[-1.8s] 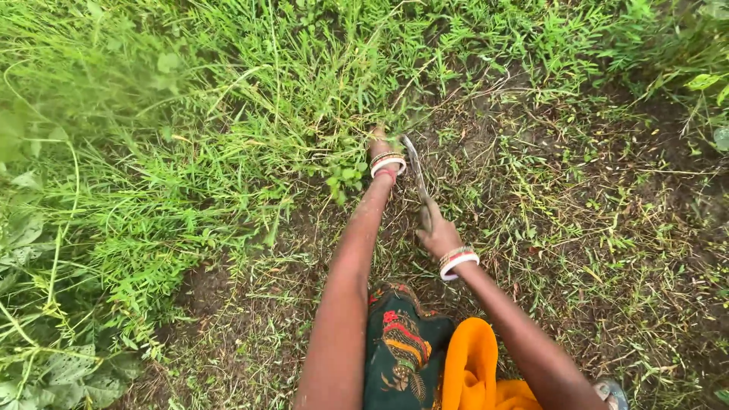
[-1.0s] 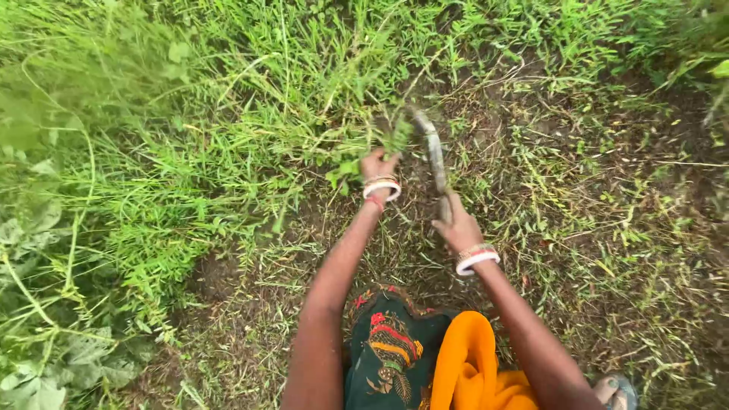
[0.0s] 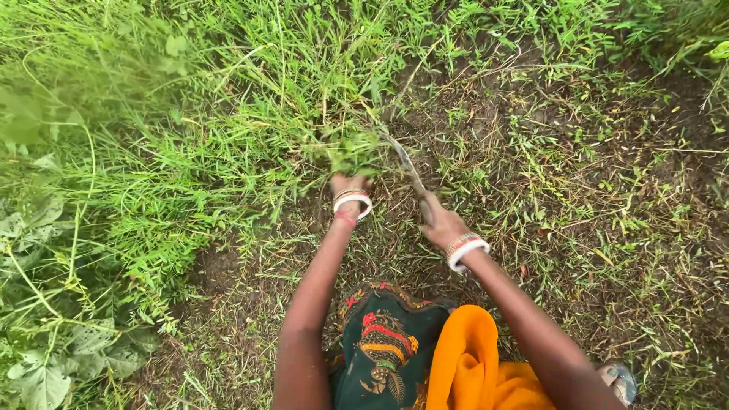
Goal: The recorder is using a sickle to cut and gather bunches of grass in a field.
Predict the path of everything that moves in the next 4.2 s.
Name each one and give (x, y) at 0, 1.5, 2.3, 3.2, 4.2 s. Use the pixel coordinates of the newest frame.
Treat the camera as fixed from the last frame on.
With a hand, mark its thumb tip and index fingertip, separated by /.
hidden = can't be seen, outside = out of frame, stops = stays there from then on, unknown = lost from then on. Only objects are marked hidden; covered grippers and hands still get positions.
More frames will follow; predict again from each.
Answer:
curved sickle with wooden handle: (415, 180) (383, 176) (394, 224) (368, 197) (416, 194)
bunch of green grass and weeds: (354, 154) (349, 119) (342, 117) (305, 119) (334, 79)
left hand: (365, 169)/(354, 164) (363, 145)/(350, 137) (362, 139)/(353, 142) (352, 156)/(307, 137) (344, 105)/(332, 95)
right hand: (421, 232)/(422, 193) (398, 207)/(404, 191) (422, 270)/(421, 243) (394, 234)/(385, 202) (448, 260)/(454, 225)

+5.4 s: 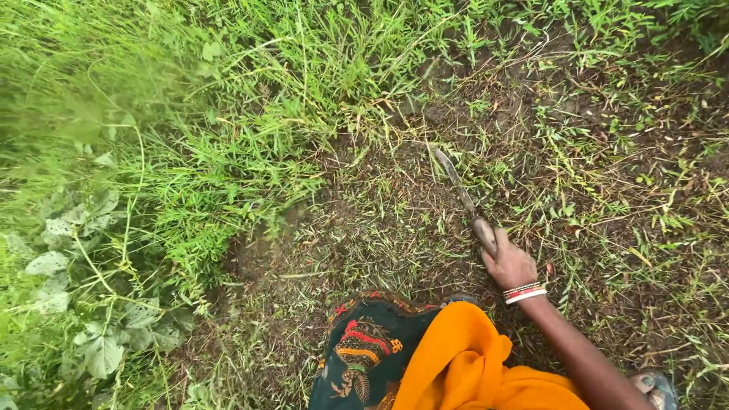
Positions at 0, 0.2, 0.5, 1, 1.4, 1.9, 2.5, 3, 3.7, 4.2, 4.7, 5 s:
curved sickle with wooden handle: (466, 202) (465, 200) (466, 197) (467, 200) (467, 171) (489, 72) outside (465, 43) (476, 36) (482, 35) (488, 34) (488, 39)
small weed sprig: hidden hidden hidden hidden hidden hidden hidden hidden hidden hidden (448, 5) (436, 13)
right hand: (485, 251)/(497, 235) (484, 250)/(494, 236) (485, 250)/(494, 237) (485, 252)/(494, 237) (487, 221)/(499, 210) (501, 113)/(542, 113) (517, 18)/(528, 34) (462, 101)/(475, 94) (474, 93)/(479, 89) (482, 91)/(487, 87) (485, 93)/(490, 91) (487, 95)/(492, 91)

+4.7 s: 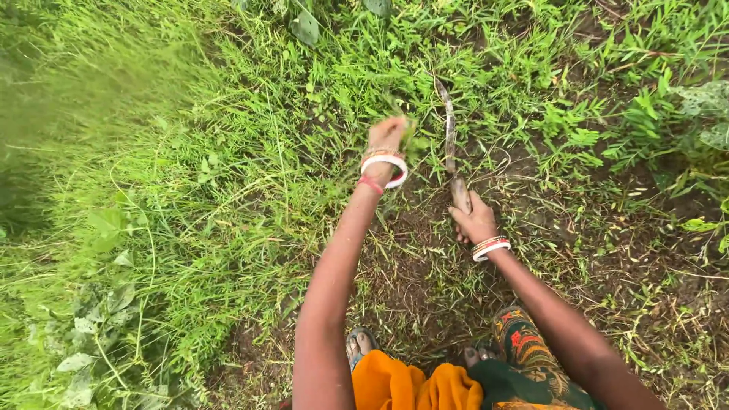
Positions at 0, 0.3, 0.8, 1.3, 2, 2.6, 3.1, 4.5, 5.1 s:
curved sickle with wooden handle: (450, 155) (452, 158) (476, 186) (619, 279) (619, 229) (581, 213) (637, 265) (564, 215) (639, 285)
small weed sprig: (410, 134) (392, 160) hidden hidden hidden hidden hidden hidden hidden
bunch of long green grass: hidden hidden hidden hidden (552, 139) (558, 120) (507, 215) (516, 163) (563, 211)
left hand: (407, 121)/(410, 123) (379, 170)/(377, 162) (209, 317)/(205, 312) (549, 270)/(550, 263) (572, 182)/(551, 145) (561, 155)/(570, 144) (516, 236)/(513, 235) (523, 174)/(518, 165) (556, 213)/(561, 206)
right hand: (449, 209)/(455, 204) (451, 210)/(458, 202) (490, 245)/(495, 231) (602, 350)/(633, 336) (588, 275)/(623, 256) (572, 264)/(592, 234) (608, 328)/(644, 304) (555, 269)/(577, 238) (615, 351)/(651, 326)

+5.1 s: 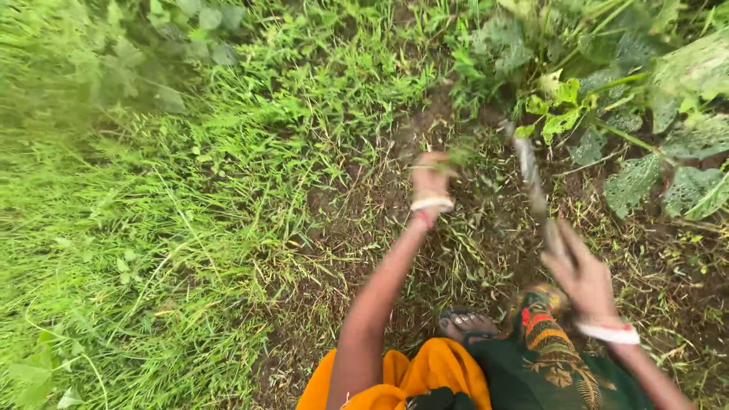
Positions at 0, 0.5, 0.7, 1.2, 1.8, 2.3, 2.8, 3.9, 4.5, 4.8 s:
curved sickle with wooden handle: (535, 194) (493, 132) (511, 146) (498, 168) (474, 179) (402, 250) (375, 247) (316, 273) (339, 271) (302, 298)
bunch of long green grass: (451, 159) (408, 126) (441, 90) (322, 110) (355, 222) (327, 238) (303, 279) (283, 197) (259, 285) (273, 241)
left hand: (447, 164)/(449, 156) (407, 141)/(406, 124) (430, 108)/(432, 88) (335, 128)/(326, 115) (367, 223)/(361, 215) (336, 258)/(336, 244) (310, 310)/(311, 310) (290, 230)/(293, 229) (275, 305)/(267, 299) (281, 265)/(264, 265)
right hand: (542, 257)/(560, 223) (489, 188)/(508, 153) (510, 205)/(534, 170) (500, 224)/(516, 191) (486, 233)/(500, 198) (435, 284)/(424, 249) (407, 281)/(400, 247) (348, 306)/(335, 280) (372, 313)/(356, 285) (324, 318)/(311, 301)

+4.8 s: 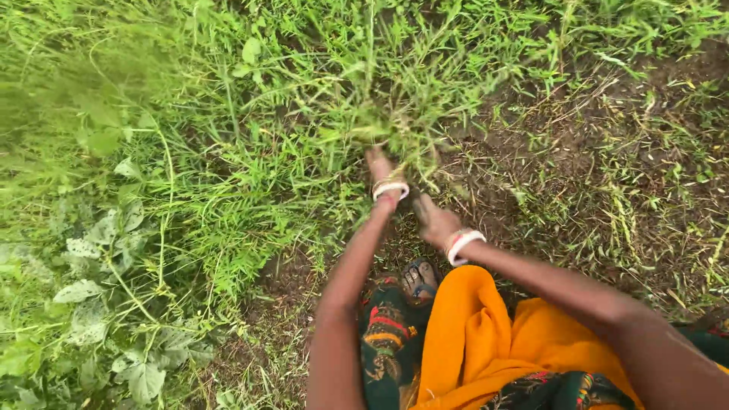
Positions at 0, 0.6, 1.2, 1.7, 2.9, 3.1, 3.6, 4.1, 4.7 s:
curved sickle with wooden handle: (416, 196) (453, 207) (425, 184) (423, 192) (417, 172) (403, 146) (443, 177) (391, 198) (493, 197)
bunch of long green grass: (399, 123) (344, 106) (417, 105) (412, 110) (388, 76) (382, 74) (307, 118) (346, 105) (421, 101)
left hand: (394, 153)/(372, 143) (357, 136)/(348, 138) (409, 137)/(372, 120) (386, 130)/(391, 123) (395, 131)/(363, 94) (384, 133)/(372, 112) (354, 144)/(353, 143) (380, 135)/(379, 137) (413, 143)/(403, 137)
right hand: (430, 226)/(423, 204) (491, 254)/(477, 232) (433, 212)/(432, 179) (435, 236)/(436, 203) (429, 205)/(422, 175) (424, 183)/(417, 163) (467, 223)/(465, 201) (427, 224)/(415, 210) (529, 237)/(527, 223)

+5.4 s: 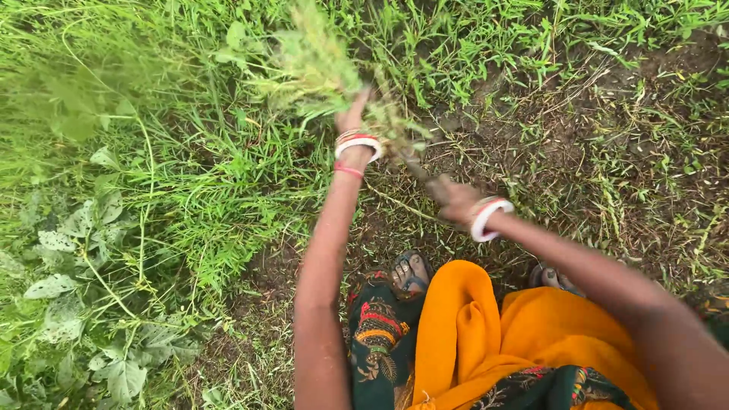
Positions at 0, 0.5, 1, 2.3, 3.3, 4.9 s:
curved sickle with wooden handle: (416, 170) (455, 170) (413, 188) (385, 195) (475, 175) (646, 120)
bunch of long green grass: (325, 71) (437, 166) (331, 149) (344, 129) (289, 177) (528, 21)
left hand: (366, 86)/(356, 86) (421, 216)/(421, 204) (367, 174)/(355, 183) (366, 173)/(338, 164) (323, 212)/(310, 208) (548, 71)/(533, 60)
right hand: (446, 207)/(436, 189) (484, 211)/(479, 187) (443, 226)/(432, 208) (413, 228)/(399, 204) (526, 219)/(510, 192) (636, 182)/(645, 157)

